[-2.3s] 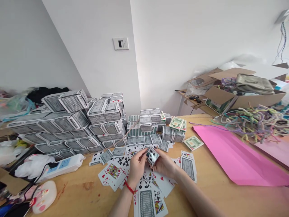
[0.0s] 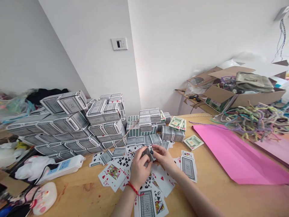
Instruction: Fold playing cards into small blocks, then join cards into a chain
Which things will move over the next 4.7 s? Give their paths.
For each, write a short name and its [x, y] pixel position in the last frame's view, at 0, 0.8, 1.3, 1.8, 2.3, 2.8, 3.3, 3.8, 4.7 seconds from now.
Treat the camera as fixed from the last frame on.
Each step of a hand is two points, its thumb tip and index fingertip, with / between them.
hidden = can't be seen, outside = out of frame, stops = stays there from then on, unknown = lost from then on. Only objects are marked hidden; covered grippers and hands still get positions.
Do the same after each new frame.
left hand: [149, 161]/[150, 164] [149, 162]/[152, 166] [150, 163]/[153, 167] [152, 164]/[150, 151] [151, 166]/[151, 151] [151, 166]/[150, 151] [151, 165]/[150, 151] [152, 161]/[149, 147] [152, 159]/[150, 147]
right hand: [153, 152]/[152, 146] [153, 156]/[151, 152] [153, 158]/[151, 154] [152, 157]/[150, 154] [153, 157]/[149, 154] [152, 157]/[149, 156] [154, 161]/[151, 158] [154, 158]/[152, 152] [155, 156]/[155, 142]

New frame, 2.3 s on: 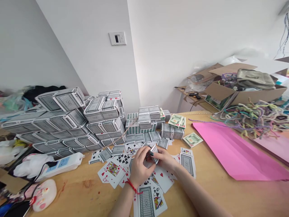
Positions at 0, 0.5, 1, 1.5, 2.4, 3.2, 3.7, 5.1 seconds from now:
left hand: [150, 163]/[151, 148] [150, 163]/[149, 148] [150, 163]/[149, 148] [151, 159]/[148, 144] [151, 157]/[149, 145] [153, 159]/[150, 145] [149, 158]/[149, 145] [147, 157]/[147, 144]
right hand: [152, 154]/[148, 151] [151, 155]/[148, 153] [154, 159]/[150, 155] [153, 155]/[152, 149] [154, 153]/[154, 139] [155, 151]/[151, 141] [152, 150]/[151, 156] [151, 153]/[153, 153]

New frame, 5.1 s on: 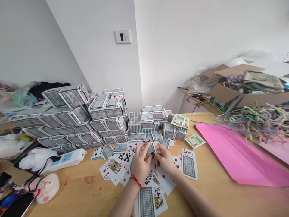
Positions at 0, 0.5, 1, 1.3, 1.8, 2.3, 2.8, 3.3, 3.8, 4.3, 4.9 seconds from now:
red diamonds playing card: [189, 166] [189, 166] [189, 166] [189, 166] [189, 166] [189, 166] [189, 166] [190, 165] [177, 166] [157, 148] [144, 138]
black-suit number playing card: hidden hidden hidden hidden [173, 172] [174, 167] [169, 164] [158, 161] stops
left hand: [149, 156]/[150, 143] [147, 150]/[148, 155] [147, 150]/[146, 159] [141, 146]/[142, 155] [137, 142]/[139, 147] [137, 145]/[135, 139] [139, 147]/[141, 144] [141, 149]/[144, 146] [142, 149]/[144, 147] [150, 154]/[150, 157] [141, 146]/[142, 143]
right hand: [153, 152]/[155, 153] [150, 160]/[151, 158] [152, 152]/[153, 153] [153, 149]/[155, 153] [158, 144]/[159, 148] [180, 173]/[171, 150] [172, 170]/[169, 156] [188, 171]/[181, 149] [177, 161]/[176, 156] [164, 142]/[164, 146] [172, 136]/[167, 137]

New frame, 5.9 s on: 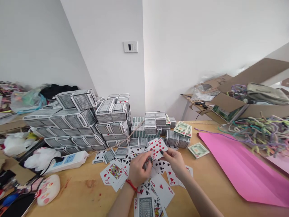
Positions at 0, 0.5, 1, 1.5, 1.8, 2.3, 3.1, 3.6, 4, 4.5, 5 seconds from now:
red diamonds playing card: [157, 148] [153, 157] [155, 156] [157, 158] [157, 156] [157, 156] [157, 157] [159, 158] [157, 158] [155, 159] [150, 159]
gray-backed playing card: [163, 148] [160, 153] [147, 153] [148, 154] [147, 153] [147, 153] [148, 154] [148, 156] [162, 156] [161, 156] [159, 156]
left hand: [149, 161]/[152, 153] [148, 155]/[150, 156] [149, 156]/[148, 162] [149, 156]/[150, 156] [149, 156]/[148, 161] [148, 156]/[149, 162] [149, 156]/[149, 163] [149, 157]/[151, 155] [151, 157]/[153, 155] [152, 156]/[152, 156] [147, 155]/[147, 161]
right hand: [162, 151]/[159, 152] [160, 155]/[158, 151] [159, 155]/[159, 159] [159, 156]/[157, 156] [159, 155]/[158, 156] [159, 156]/[158, 155] [159, 156]/[158, 156] [159, 157]/[160, 157] [158, 158]/[160, 158] [158, 158]/[159, 158] [155, 159]/[157, 159]

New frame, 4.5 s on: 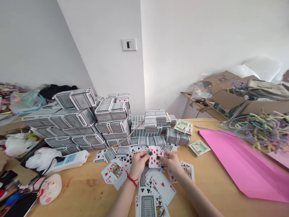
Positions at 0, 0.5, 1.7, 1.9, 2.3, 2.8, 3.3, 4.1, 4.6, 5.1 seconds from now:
left hand: [152, 154]/[153, 154] [148, 153]/[147, 159] [147, 154]/[149, 157] [149, 155]/[150, 155] [155, 159]/[154, 151] [150, 155]/[148, 162] [147, 154]/[145, 161] [147, 154]/[145, 163] [150, 157]/[149, 165] [152, 158]/[151, 166]
right hand: [159, 156]/[160, 156] [156, 158]/[158, 157] [154, 160]/[155, 158] [156, 158]/[156, 157] [162, 152]/[162, 153] [159, 155]/[159, 155] [157, 157]/[154, 158] [160, 156]/[158, 160] [158, 158]/[159, 161] [160, 154]/[162, 160]

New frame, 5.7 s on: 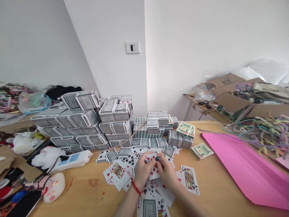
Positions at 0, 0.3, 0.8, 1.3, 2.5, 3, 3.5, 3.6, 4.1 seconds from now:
gray-backed playing card: hidden hidden hidden hidden [163, 163] [162, 165] [157, 158] stops
left hand: [156, 159]/[155, 154] [155, 158]/[156, 157] [155, 157]/[151, 152] [150, 154]/[149, 149] [153, 159]/[156, 158] [150, 161]/[154, 163] [155, 160]/[155, 157] [156, 160]/[155, 160] [152, 158]/[150, 168]
right hand: [157, 162]/[156, 162] [154, 167]/[155, 165] [154, 169]/[161, 172] [156, 164]/[155, 163] [163, 158]/[163, 158] [163, 157]/[161, 159] [160, 158]/[160, 161] [160, 158]/[160, 161] [159, 163]/[160, 165]

